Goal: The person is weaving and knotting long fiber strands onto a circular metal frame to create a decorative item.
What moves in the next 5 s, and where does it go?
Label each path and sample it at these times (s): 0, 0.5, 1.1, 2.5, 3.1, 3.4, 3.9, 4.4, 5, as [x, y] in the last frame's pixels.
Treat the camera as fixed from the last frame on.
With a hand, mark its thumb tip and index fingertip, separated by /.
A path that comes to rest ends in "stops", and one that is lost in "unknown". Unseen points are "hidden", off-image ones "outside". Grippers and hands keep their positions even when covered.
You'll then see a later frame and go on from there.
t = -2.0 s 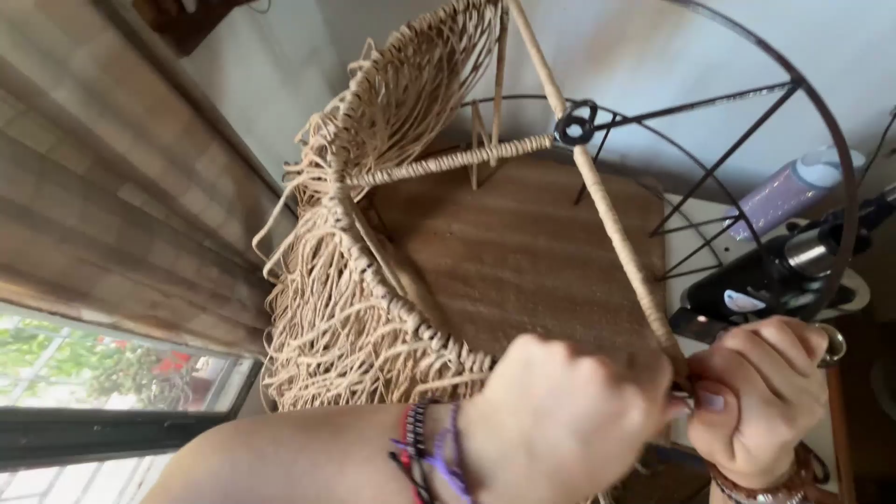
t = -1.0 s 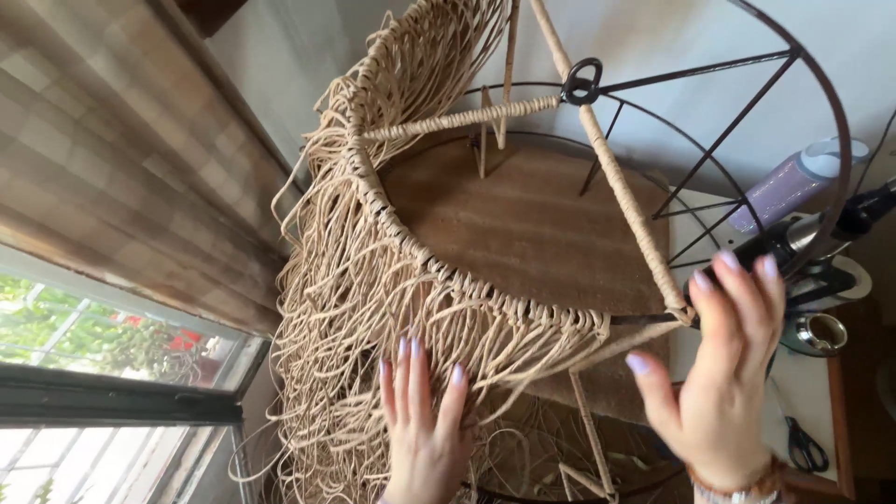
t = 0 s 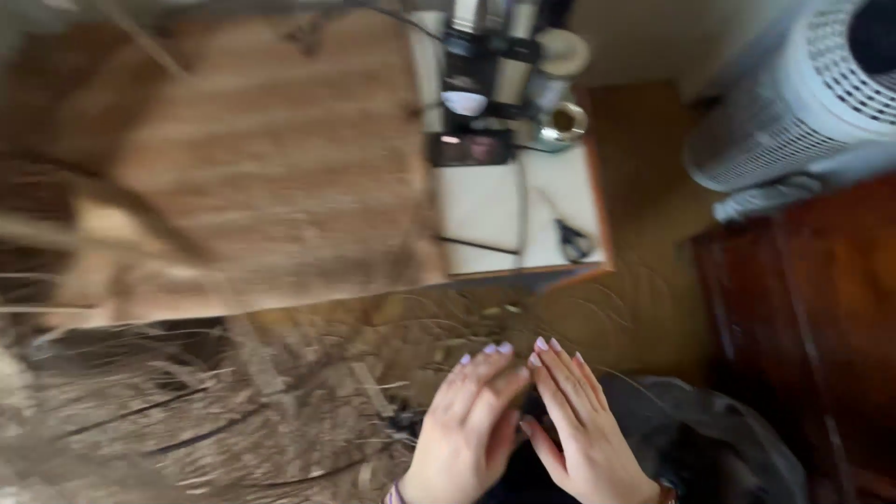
long tan fiber strand: hidden [610, 298] [610, 298] [769, 343] [856, 307] [856, 341] [847, 340] [820, 406] [821, 347]
left hand: [508, 410]/[521, 372] [608, 355]/[617, 335] [564, 320]/[565, 308] [775, 302]/[769, 309] [812, 445]/[813, 442] [804, 263]/[837, 278] [887, 433]/[885, 429] [845, 466]/[836, 473] outside
right hand: [528, 420]/[533, 362] [658, 400]/[679, 361] [591, 345]/[604, 326] [767, 417]/[751, 432] outside/[878, 355] outside/[868, 410] outside/[895, 383] outside outside/[869, 353]

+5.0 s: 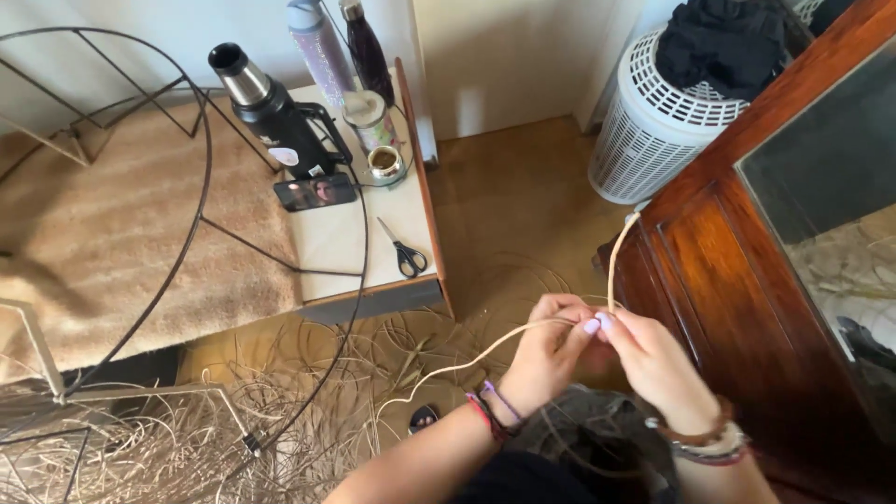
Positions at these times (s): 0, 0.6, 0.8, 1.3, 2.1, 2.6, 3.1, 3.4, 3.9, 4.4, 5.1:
long tan fiber strand: [546, 322] [536, 318] [511, 287] [448, 336] [422, 372] [384, 328] [405, 349] [379, 376] [418, 368] [416, 357] [414, 344]
left hand: [589, 322]/[602, 334] [483, 307]/[506, 321] [355, 313]/[371, 319] [404, 352]/[436, 372] [358, 389]/[359, 392] [224, 392]/[222, 426] [282, 401]/[273, 437] [369, 400]/[369, 404] [347, 400]/[349, 410] [328, 392]/[335, 397] [336, 389]/[338, 390]
right hand: [608, 322]/[585, 322] [578, 310]/[558, 305] [628, 270]/[608, 270] [475, 325]/[462, 328] [411, 311]/[409, 311] [491, 298]/[482, 293] [484, 289]/[474, 288] [398, 365]/[373, 358] [430, 330]/[407, 318] [450, 319]/[424, 306] [462, 323]/[446, 327]

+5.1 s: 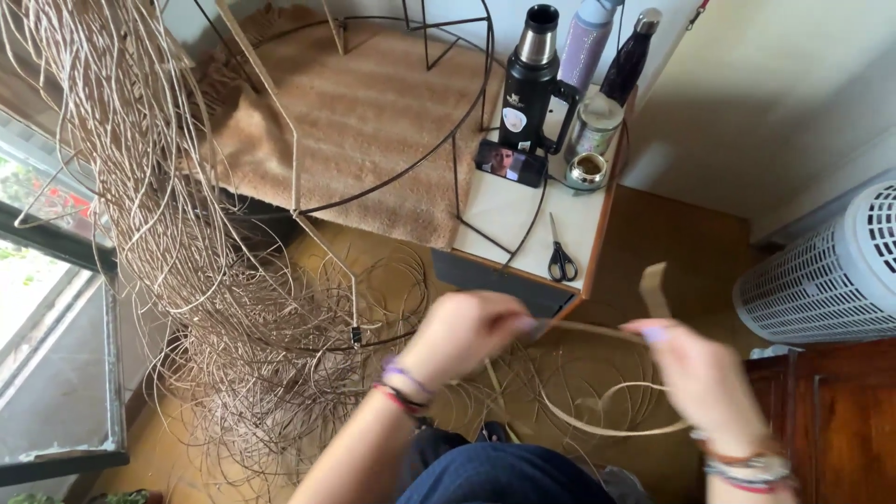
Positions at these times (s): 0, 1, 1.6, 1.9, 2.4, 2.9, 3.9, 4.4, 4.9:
long tan fiber strand: [588, 329] [598, 365] [597, 363] [596, 314] [575, 351] [594, 334] [591, 346] [604, 319] [588, 347]
left hand: [534, 324]/[525, 327] [550, 355]/[586, 352] [577, 354]/[583, 346] [489, 296]/[494, 286] [496, 284]/[496, 276] [565, 315]/[569, 285] [561, 310]/[554, 263] [471, 313]/[488, 299] [538, 353]/[556, 326]
right hand: [654, 337]/[626, 332] [626, 334]/[609, 323] [622, 343]/[614, 372] [671, 336]/[661, 364] [643, 345]/[632, 359] [626, 358]/[608, 362] [623, 369]/[601, 375] [682, 357]/[668, 352] [612, 348]/[609, 351]

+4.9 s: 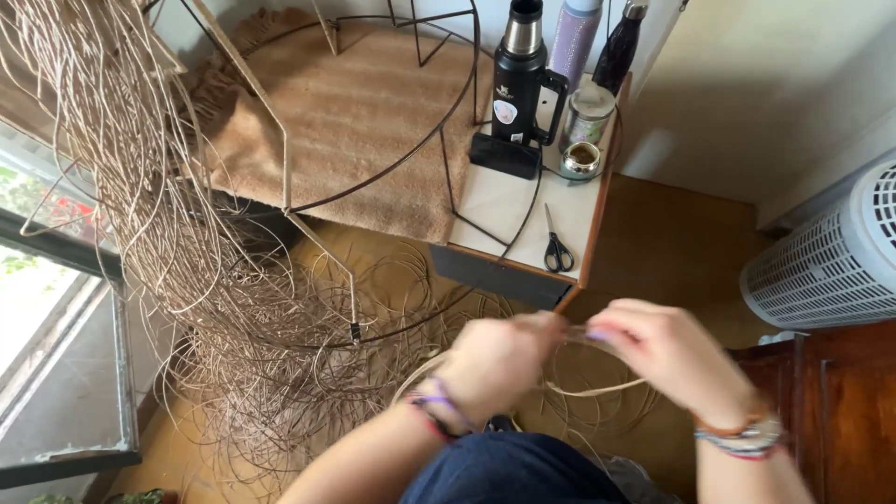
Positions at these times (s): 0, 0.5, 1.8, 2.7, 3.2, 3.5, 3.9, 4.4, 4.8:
long tan fiber strand: [577, 335] [579, 337] [549, 319] [553, 327] [530, 336] [501, 297] [430, 298] [276, 247] [211, 189]
left hand: [528, 343]/[545, 316] [573, 360]/[577, 302] [424, 344]/[447, 327] [539, 351]/[553, 289] [529, 344]/[521, 291] [407, 320]/[424, 309] [433, 324]/[424, 279] [215, 245]/[207, 261] [144, 193]/[158, 210]
right hand: [601, 335]/[598, 338] [585, 336]/[589, 343] [632, 325]/[623, 331] [554, 330]/[556, 336] [530, 334]/[531, 343] [570, 297]/[566, 312] [438, 296]/[446, 303] [322, 249]/[336, 255] [268, 188]/[274, 191]

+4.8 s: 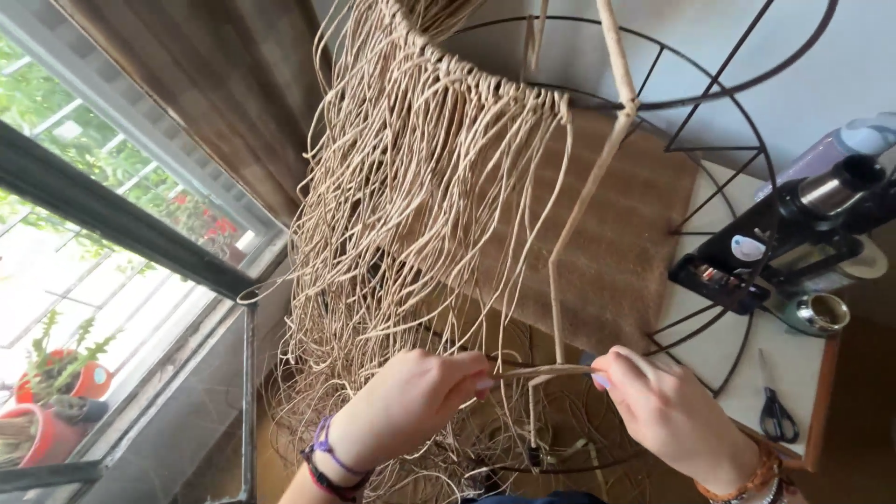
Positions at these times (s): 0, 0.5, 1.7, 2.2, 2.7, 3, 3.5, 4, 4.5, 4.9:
long tan fiber strand: [543, 371] [536, 254] [616, 178] [610, 155] [589, 194] [595, 185] [617, 198] [601, 190] [602, 190] [585, 201]
left hand: [490, 379]/[487, 389] [594, 263]/[597, 219] [642, 263]/[623, 273] [607, 134]/[571, 126] [501, 263]/[478, 275] [578, 226]/[566, 187] [544, 248]/[524, 242] [549, 194]/[525, 221] [592, 185]/[565, 134] [380, 193]/[395, 220]
right hand: [601, 377]/[604, 378] [620, 221]/[576, 214] [632, 238]/[606, 232] [619, 213]/[624, 186] [603, 207]/[597, 202] [612, 210]/[595, 220] [629, 207]/[625, 178] [620, 194]/[601, 226] [626, 205]/[602, 235] [622, 211]/[594, 231]

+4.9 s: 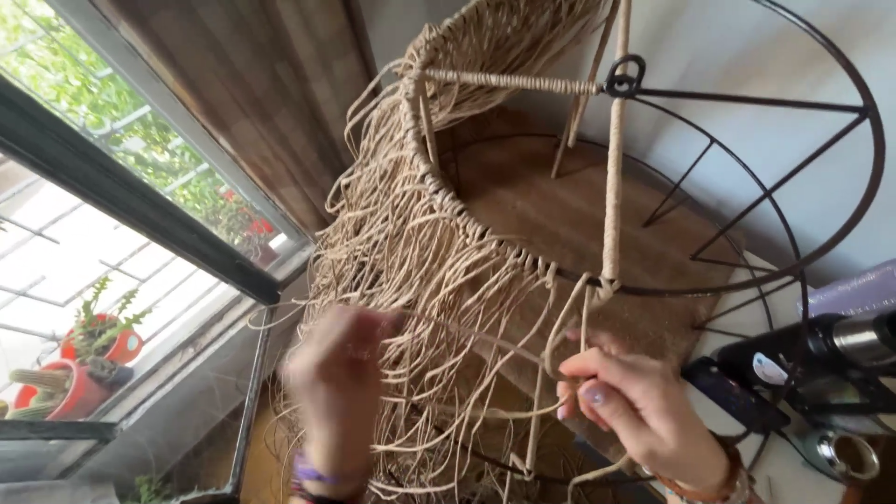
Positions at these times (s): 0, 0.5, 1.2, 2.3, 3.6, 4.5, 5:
long tan fiber strand: [560, 357] [571, 360] [586, 355] [582, 347] [563, 356] [561, 341] [565, 338]
left hand: [362, 308]/[373, 333] [473, 339]/[483, 340] [379, 309]/[354, 301] [529, 352]/[534, 341] [492, 347]/[506, 297] [423, 326]/[434, 266] [523, 374]/[549, 340]
right hand: [595, 379]/[568, 383] [610, 383]/[581, 387] [618, 384]/[598, 411] [594, 387]/[566, 387] [591, 383]/[558, 376] [593, 378]/[562, 367] [582, 370]/[554, 369]

